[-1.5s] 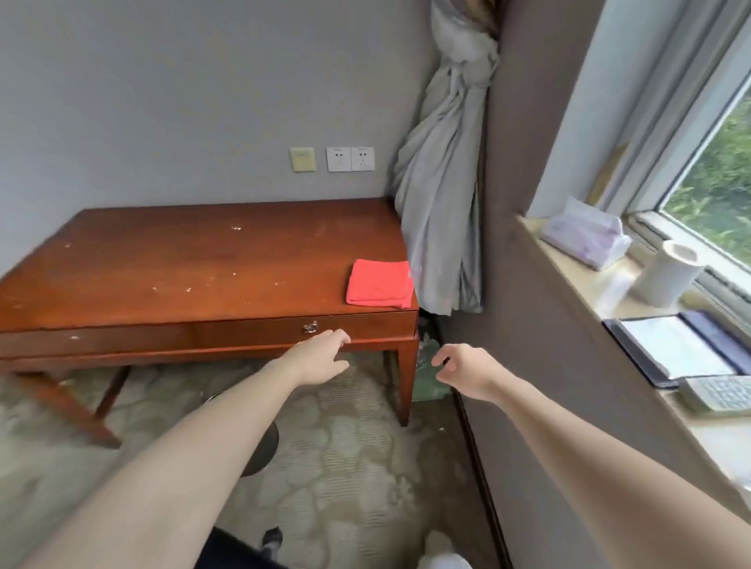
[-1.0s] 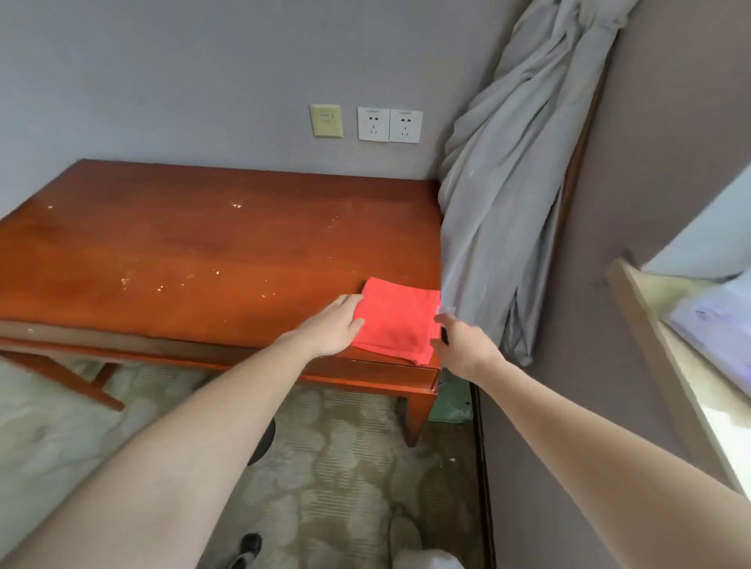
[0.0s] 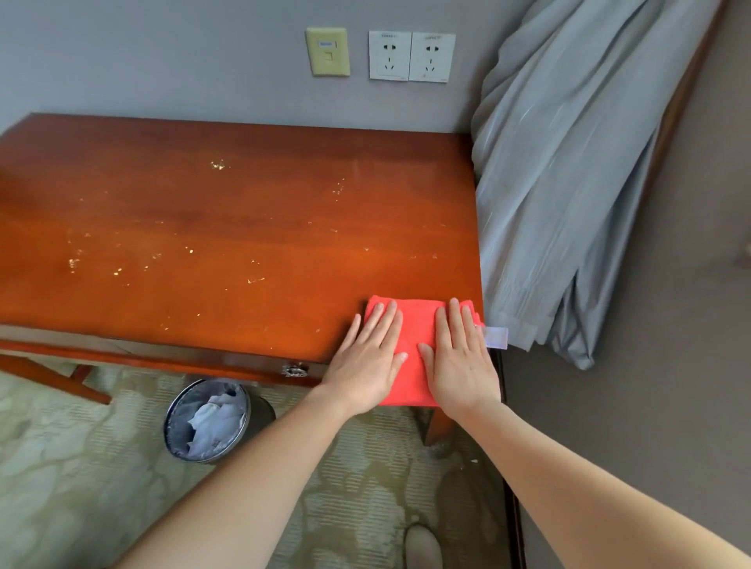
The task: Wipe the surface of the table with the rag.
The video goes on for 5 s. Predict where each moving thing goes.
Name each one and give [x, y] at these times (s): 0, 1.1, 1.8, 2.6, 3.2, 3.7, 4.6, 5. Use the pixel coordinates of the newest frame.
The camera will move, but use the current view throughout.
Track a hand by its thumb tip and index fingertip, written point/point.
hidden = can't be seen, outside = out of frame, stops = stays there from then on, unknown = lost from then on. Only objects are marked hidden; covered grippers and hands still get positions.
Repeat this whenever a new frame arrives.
red cleaning rag: [417, 350] [428, 210] [436, 145] [403, 134] [374, 140] [357, 143] [355, 156] [344, 161]
left hand: [404, 348]/[398, 305] [420, 208]/[420, 183] [432, 139]/[430, 119] [307, 173]/[304, 156] [307, 175]/[305, 159] stops
right hand: [424, 340]/[444, 305] [440, 202]/[453, 186] [447, 139]/[462, 125] [378, 146]/[384, 126] [340, 138]/[351, 122] [332, 148]/[328, 135] [334, 163]/[330, 153] [325, 171]/[320, 160]

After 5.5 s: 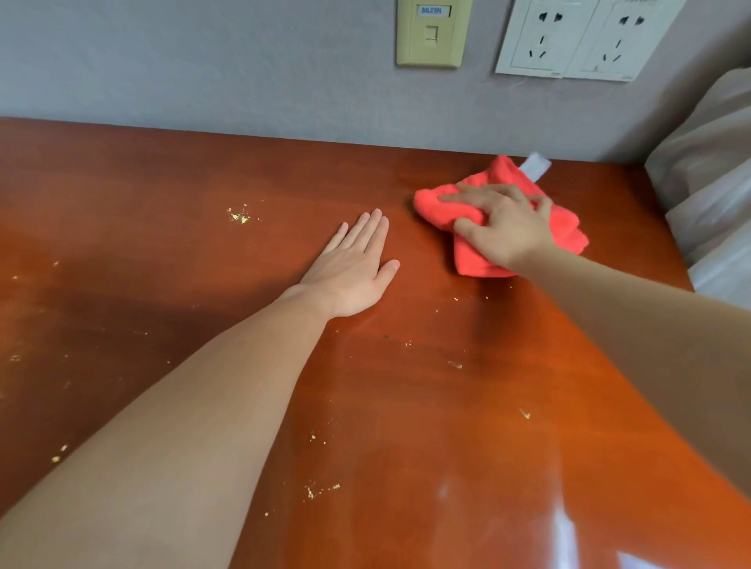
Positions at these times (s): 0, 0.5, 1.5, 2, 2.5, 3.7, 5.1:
red cleaning rag: [501, 218] [489, 242] [478, 335] [520, 346] [512, 352] outside [393, 535]
left hand: [391, 255]/[384, 212] [390, 268]/[379, 226] [358, 341]/[363, 290] [356, 354]/[363, 302] [358, 354]/[364, 304] [259, 521]/[286, 451] [84, 511]/[109, 435]
right hand: [453, 219]/[439, 196] [429, 234]/[424, 213] [440, 360]/[408, 313] [479, 365]/[450, 311] [468, 352]/[446, 310] outside/[345, 534] [314, 490]/[337, 427]

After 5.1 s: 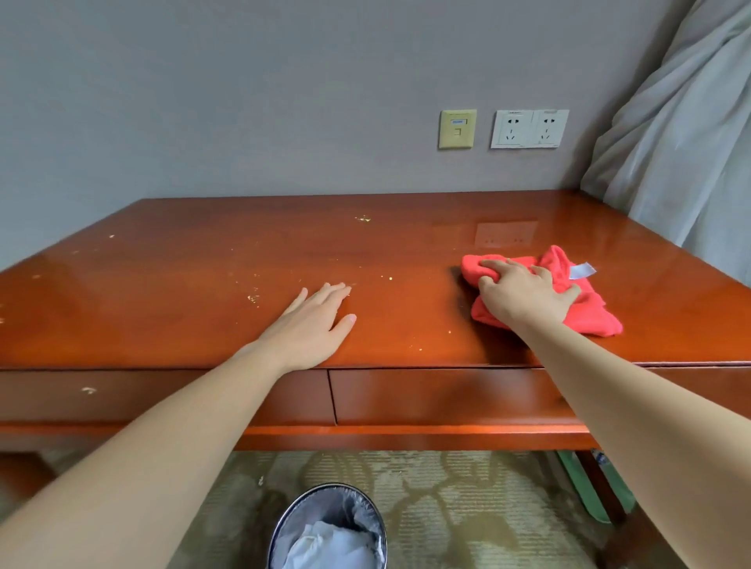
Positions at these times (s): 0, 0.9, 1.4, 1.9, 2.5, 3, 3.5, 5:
red cleaning rag: [540, 293] [462, 374] [452, 352] [453, 319] [458, 338] [399, 366] [448, 338] [446, 198]
left hand: [353, 312]/[351, 283] [365, 353]/[365, 325] [390, 303]/[388, 291] [419, 276]/[414, 255] [446, 335]/[439, 299] [363, 371]/[373, 321] [431, 327]/[431, 297] [439, 193]/[436, 185]
right hand: [490, 274]/[486, 258] [404, 374]/[384, 334] [454, 335]/[435, 299] [454, 303]/[450, 277] [468, 326]/[463, 298] [407, 351]/[408, 316] [459, 317]/[464, 291] [455, 190]/[451, 190]

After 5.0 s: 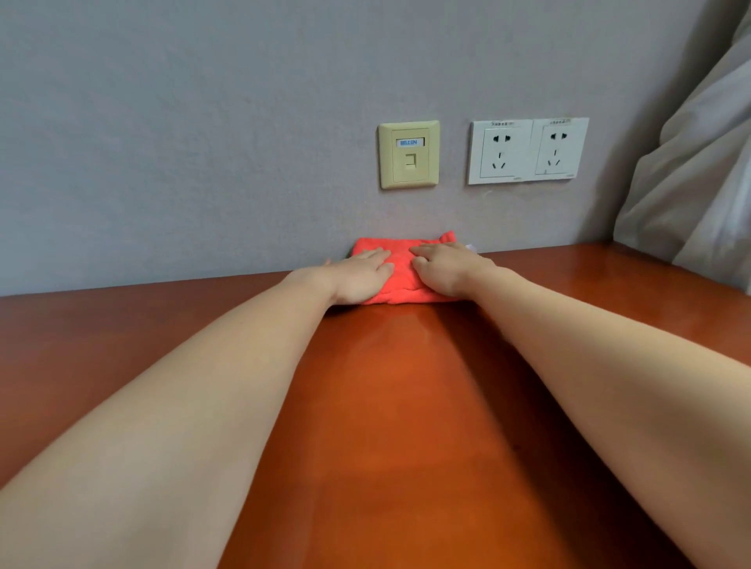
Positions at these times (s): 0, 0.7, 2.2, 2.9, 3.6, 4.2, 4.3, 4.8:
red cleaning rag: [404, 270] [380, 466] outside hidden hidden hidden hidden hidden
left hand: [389, 263]/[385, 248] [341, 489]/[344, 403] unknown
right hand: [418, 257]/[412, 255] [412, 444]/[398, 380] unknown

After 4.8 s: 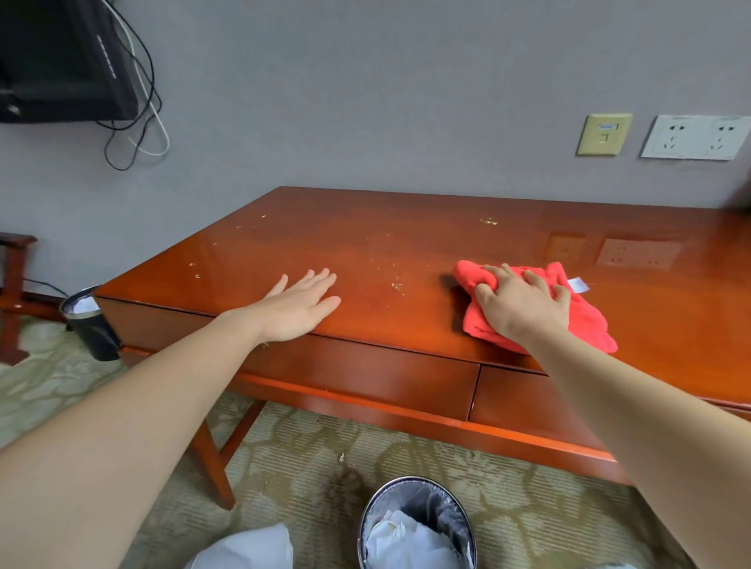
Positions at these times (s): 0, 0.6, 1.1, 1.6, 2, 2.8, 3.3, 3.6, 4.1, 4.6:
red cleaning rag: [532, 307] [441, 278] [441, 338] [488, 322] [545, 284] [568, 222] [552, 205] [524, 204] [517, 221] [516, 270]
left hand: [334, 298]/[337, 276] [341, 299]/[338, 275] [332, 332]/[331, 301] [351, 309]/[348, 284] [440, 261]/[432, 235] [466, 212]/[455, 196] [469, 212]/[463, 202] [469, 214]/[461, 203] [468, 226]/[462, 214] [443, 267]/[442, 248]
right hand: [481, 282]/[484, 264] [397, 267]/[385, 257] [399, 337]/[368, 322] [439, 303]/[430, 282] [502, 260]/[494, 246] [538, 204]/[540, 207] [521, 193]/[521, 194] [495, 192]/[486, 191] [489, 211]/[472, 211] [480, 257]/[455, 254]

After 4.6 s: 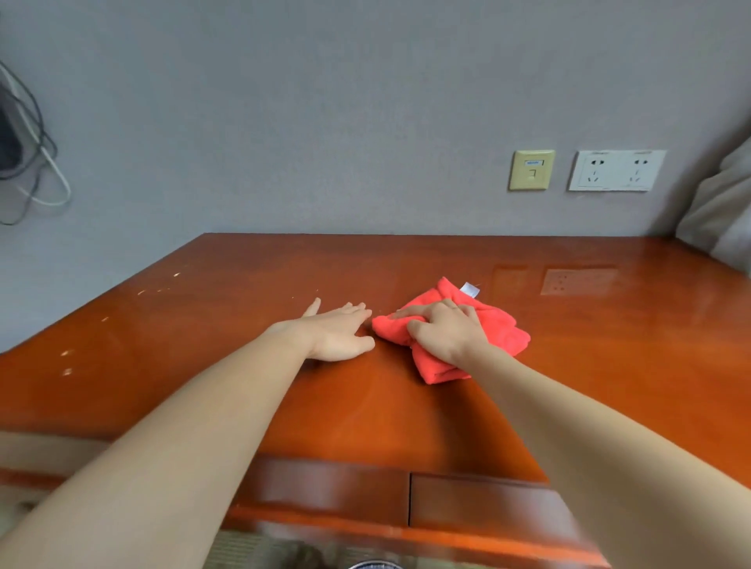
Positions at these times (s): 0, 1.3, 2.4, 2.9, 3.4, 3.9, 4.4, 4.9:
red cleaning rag: [452, 331] [379, 466] [378, 367] [394, 278] [397, 250] [392, 250] [369, 278] [342, 352]
left hand: [371, 335]/[372, 307] [284, 408]/[308, 408] [351, 353]/[353, 320] [377, 264]/[379, 248] [387, 235]/[386, 226] [378, 239]/[380, 230] [350, 267]/[352, 257] [316, 344]/[322, 321]
right hand: [411, 320]/[386, 314] [359, 456]/[351, 401] [373, 337]/[373, 315] [393, 258]/[393, 247] [398, 232]/[398, 225] [392, 235]/[390, 228] [369, 262]/[364, 252] [345, 331]/[337, 312]

